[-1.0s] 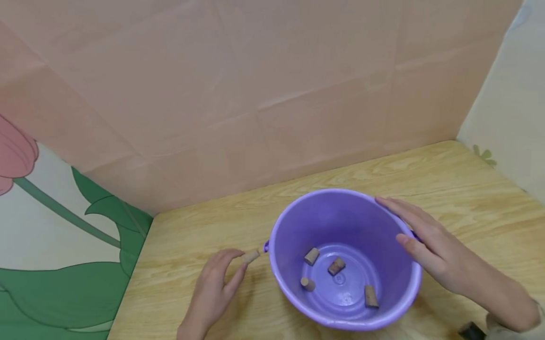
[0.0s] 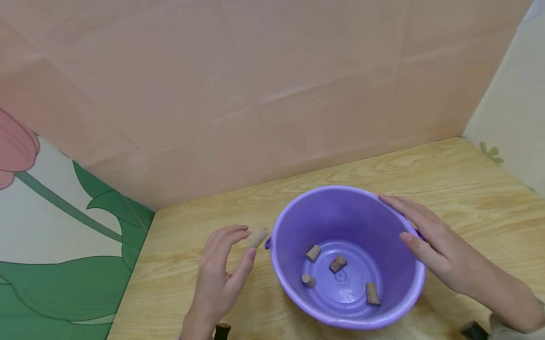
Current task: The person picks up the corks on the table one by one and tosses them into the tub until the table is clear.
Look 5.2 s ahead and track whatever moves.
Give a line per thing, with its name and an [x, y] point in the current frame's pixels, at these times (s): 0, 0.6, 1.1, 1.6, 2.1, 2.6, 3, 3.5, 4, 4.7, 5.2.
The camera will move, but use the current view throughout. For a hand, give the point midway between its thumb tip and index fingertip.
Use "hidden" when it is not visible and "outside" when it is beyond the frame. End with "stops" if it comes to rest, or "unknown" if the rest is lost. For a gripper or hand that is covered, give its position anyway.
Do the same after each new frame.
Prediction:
tan cork: [258, 237] [285, 242] [291, 243] [307, 269] stops
left hand: [262, 243] [287, 246] [293, 245] [288, 244] [277, 242] [270, 247] [278, 255] [293, 267] [301, 271] [302, 273] [279, 263]

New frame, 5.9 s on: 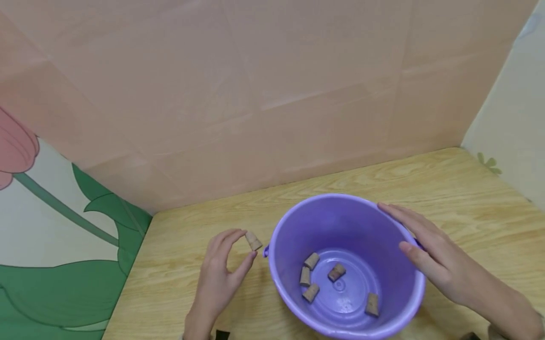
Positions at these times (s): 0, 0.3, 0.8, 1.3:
tan cork: [253, 240] [255, 236] [280, 244] [358, 255]
left hand: [260, 244] [263, 239] [287, 245] [292, 248]

